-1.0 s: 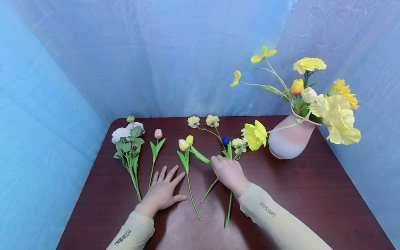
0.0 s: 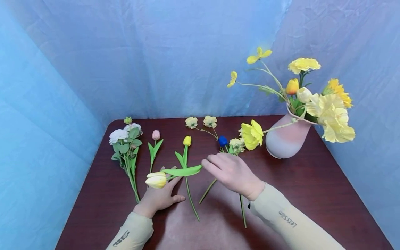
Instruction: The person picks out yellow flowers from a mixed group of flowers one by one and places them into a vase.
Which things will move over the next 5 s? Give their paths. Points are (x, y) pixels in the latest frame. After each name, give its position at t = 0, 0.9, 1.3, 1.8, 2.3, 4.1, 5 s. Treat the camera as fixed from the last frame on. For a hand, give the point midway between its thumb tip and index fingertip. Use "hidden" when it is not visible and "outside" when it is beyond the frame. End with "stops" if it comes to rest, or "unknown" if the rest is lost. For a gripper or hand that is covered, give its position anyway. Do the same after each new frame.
pale yellow tulip: (189, 172) (229, 149) (237, 143) (243, 134) (287, 108) hidden (309, 101)
right hand: (209, 161) (249, 142) (267, 134) (276, 129) (296, 109) unknown

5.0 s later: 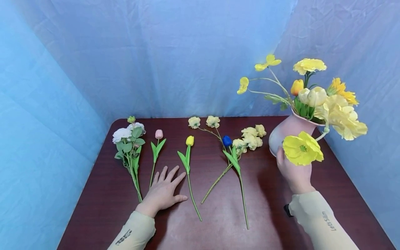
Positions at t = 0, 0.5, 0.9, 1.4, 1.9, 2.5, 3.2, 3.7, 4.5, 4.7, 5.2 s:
bright yellow tulip: (188, 173) (188, 173) (188, 173) (188, 173) (190, 172) (193, 169) (218, 168) (220, 166) (218, 167) (219, 169) (221, 154)
right hand: (283, 149) (251, 157) (233, 164) (211, 185) (202, 202) (215, 194) (250, 179) (241, 172) (227, 170) (228, 171) (232, 154)

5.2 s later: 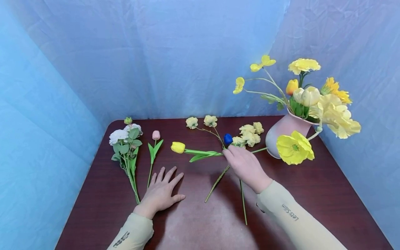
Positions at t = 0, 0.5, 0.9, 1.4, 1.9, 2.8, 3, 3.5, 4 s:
bright yellow tulip: (217, 154) (231, 134) (239, 124) (254, 116) (274, 96) (305, 81) (304, 81) (315, 80) (333, 70)
right hand: (229, 154) (243, 130) (254, 121) (267, 115) (283, 100) (305, 91) (305, 91) (311, 91) (325, 85)

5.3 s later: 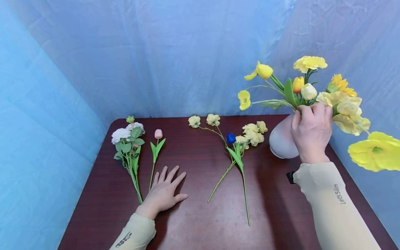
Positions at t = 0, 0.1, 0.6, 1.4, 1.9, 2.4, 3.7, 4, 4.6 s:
blue tulip: (242, 173) (242, 173) (242, 173) (242, 173) (242, 173) (242, 173) (235, 175) (235, 175) (267, 163)
branching pale yellow flower spray: (233, 159) (233, 159) (233, 159) (233, 159) (233, 159) (233, 159) (228, 159) (227, 159) (223, 159)
right hand: (301, 107) (301, 108) (301, 113) (288, 131) (272, 149) (263, 159) (240, 182) (241, 180) (267, 172)

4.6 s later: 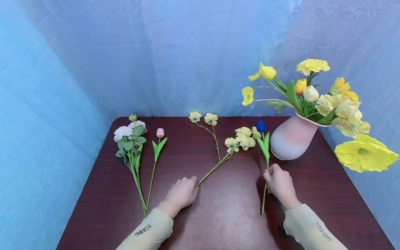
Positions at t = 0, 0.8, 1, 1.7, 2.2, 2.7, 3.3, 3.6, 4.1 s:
branching pale yellow flower spray: (224, 159) (224, 159) (225, 159) (227, 160) (227, 160) (229, 159) (232, 158) (233, 158) (233, 153)
left hand: (197, 188) (197, 188) (198, 189) (197, 178) unknown
right hand: (268, 173) (269, 177) (268, 170) (233, 167) (225, 171) (226, 170) (230, 166) stops

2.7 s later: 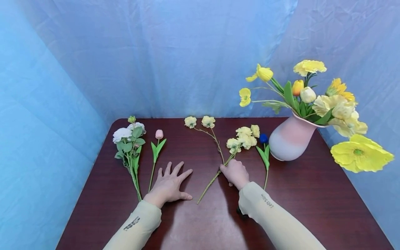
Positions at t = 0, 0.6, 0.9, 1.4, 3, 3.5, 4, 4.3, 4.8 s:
branching pale yellow flower spray: (227, 160) (231, 159) (232, 159) (231, 154) (240, 120) (259, 103) (291, 86) (290, 90) hidden
right hand: (224, 171) (229, 167) (231, 167) (232, 167) (266, 119) (281, 109) (301, 99) (303, 103) unknown

